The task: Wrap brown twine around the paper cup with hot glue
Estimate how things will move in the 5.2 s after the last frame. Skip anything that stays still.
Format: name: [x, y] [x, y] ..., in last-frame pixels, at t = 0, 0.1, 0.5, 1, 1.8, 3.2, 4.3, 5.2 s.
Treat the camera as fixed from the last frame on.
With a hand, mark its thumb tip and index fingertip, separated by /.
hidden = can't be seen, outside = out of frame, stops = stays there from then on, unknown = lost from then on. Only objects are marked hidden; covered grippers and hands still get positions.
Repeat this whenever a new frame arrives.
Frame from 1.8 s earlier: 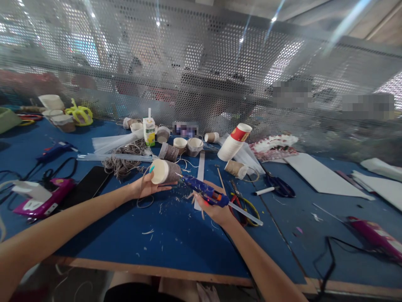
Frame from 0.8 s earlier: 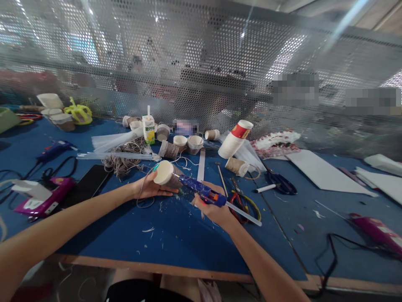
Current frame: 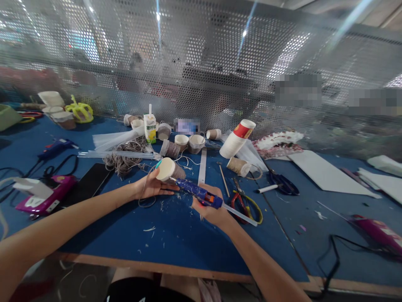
blue hot glue gun: [200, 194] [199, 194] [194, 195] [202, 192] [214, 174] [211, 184] stops
left hand: [158, 165]/[175, 174] [158, 165]/[175, 174] [160, 165]/[175, 175] [159, 165]/[174, 173] [166, 178]/[162, 157] [166, 177]/[160, 157] [169, 181]/[162, 159] [166, 182]/[158, 158]
right hand: [194, 197]/[202, 203] [194, 197]/[202, 203] [192, 199]/[199, 204] [196, 195]/[204, 201] [207, 177]/[213, 181] [192, 207]/[184, 200] [193, 207]/[190, 196] [210, 184]/[218, 176]

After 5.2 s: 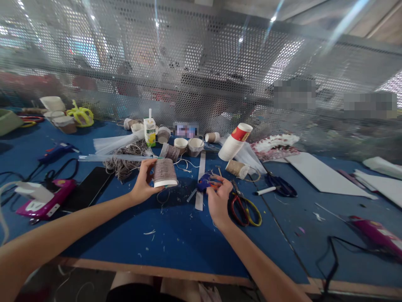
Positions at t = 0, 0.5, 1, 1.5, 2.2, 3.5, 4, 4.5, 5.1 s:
twine-wrapped paper cup: [165, 173] [167, 174] [164, 173] [170, 185] [174, 184] [170, 175] stops
left hand: [166, 185]/[157, 161] [167, 187]/[161, 160] [164, 186]/[157, 160] [166, 205]/[167, 170] [172, 198]/[169, 166] [168, 187]/[163, 163] stops
right hand: [209, 187]/[216, 178] [191, 215]/[186, 201] [195, 204]/[195, 190] [182, 211]/[194, 176] [179, 208]/[190, 176] [188, 203]/[189, 202] [189, 201]/[187, 206] [195, 202]/[192, 206] [197, 203]/[188, 200]

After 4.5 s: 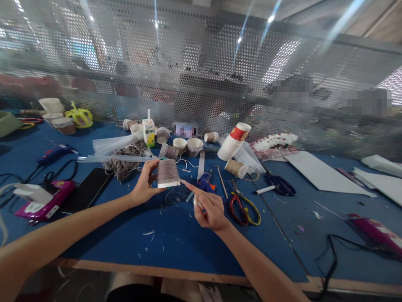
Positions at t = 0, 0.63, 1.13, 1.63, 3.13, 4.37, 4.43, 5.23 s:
twine-wrapped paper cup: [168, 174] [168, 174] [168, 175] [168, 174] [167, 177] [164, 172] [165, 173] [172, 187]
left hand: [167, 187]/[160, 162] [166, 187]/[159, 162] [166, 188]/[159, 163] [166, 186]/[161, 163] [166, 191]/[159, 165] [163, 179]/[159, 161] [165, 181]/[161, 161] [170, 208]/[173, 170]
right hand: [194, 202]/[191, 206] [196, 202]/[187, 200] [196, 200]/[190, 201] [212, 186]/[214, 184] [208, 179]/[203, 191] [188, 192]/[192, 194] [189, 193]/[194, 195] [178, 202]/[192, 196]

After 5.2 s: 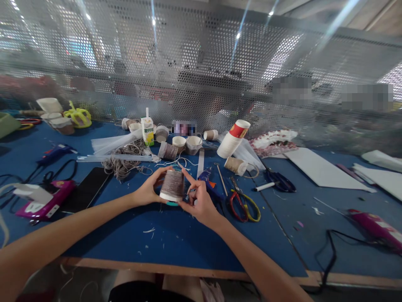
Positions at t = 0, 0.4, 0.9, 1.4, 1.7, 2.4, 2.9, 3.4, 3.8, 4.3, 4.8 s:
twine-wrapped paper cup: [172, 185] [168, 176] [169, 177] [169, 177] [167, 174] [168, 174] [166, 171] [170, 183] [174, 190] [171, 186] [167, 179]
left hand: [170, 205]/[172, 168] [167, 196]/[162, 165] [169, 195]/[163, 165] [170, 194]/[163, 165] [168, 191]/[160, 163] [167, 192]/[161, 163] [165, 190]/[160, 161] [167, 203]/[170, 170] [172, 206]/[173, 168] [172, 200]/[170, 168] [171, 187]/[167, 162]
right hand: [178, 200]/[192, 194] [182, 206]/[189, 207] [195, 194]/[201, 197] [197, 188]/[200, 193] [206, 180]/[208, 187] [202, 176]/[204, 185] [205, 184]/[210, 177] [176, 209]/[186, 168] [174, 207]/[180, 174] [179, 196]/[183, 172] [182, 210]/[177, 204]

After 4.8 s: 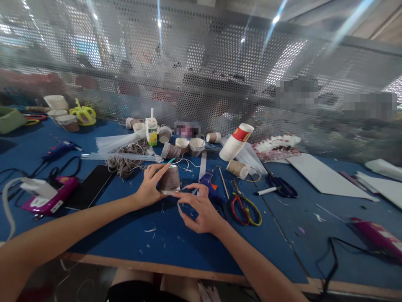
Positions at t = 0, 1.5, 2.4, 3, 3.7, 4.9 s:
twine-wrapped paper cup: [170, 180] [174, 188] [165, 169] [168, 173] stops
blue hot glue gun: [212, 187] [212, 187] [209, 184] [217, 173] [203, 191] [194, 196]
left hand: [173, 188]/[170, 162] [174, 201]/[173, 169] [168, 181]/[155, 157] [169, 186]/[163, 160] [166, 184]/[164, 158] [167, 185]/[167, 162]
right hand: [184, 212]/[179, 205] [179, 200]/[189, 173] [200, 190]/[211, 180] [211, 177]/[208, 180] [192, 196]/[196, 199] [193, 201]/[199, 204]

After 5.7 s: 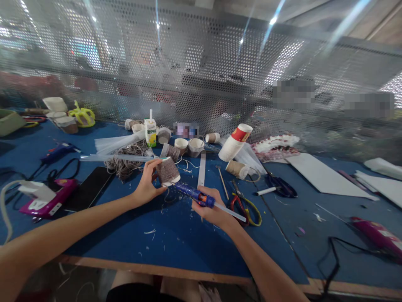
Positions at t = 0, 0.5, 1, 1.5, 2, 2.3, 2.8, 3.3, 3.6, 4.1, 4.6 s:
blue hot glue gun: [196, 195] [200, 191] [203, 189] [204, 187] [207, 185] stops
right hand: [194, 201]/[200, 204] [198, 198]/[204, 201] [199, 195]/[205, 198] [201, 192]/[205, 195] [199, 190]/[210, 174] [187, 200]/[185, 187] [181, 203]/[181, 202] [190, 191]/[190, 201] [205, 183]/[201, 193] [187, 194]/[181, 201] [203, 183]/[199, 201]

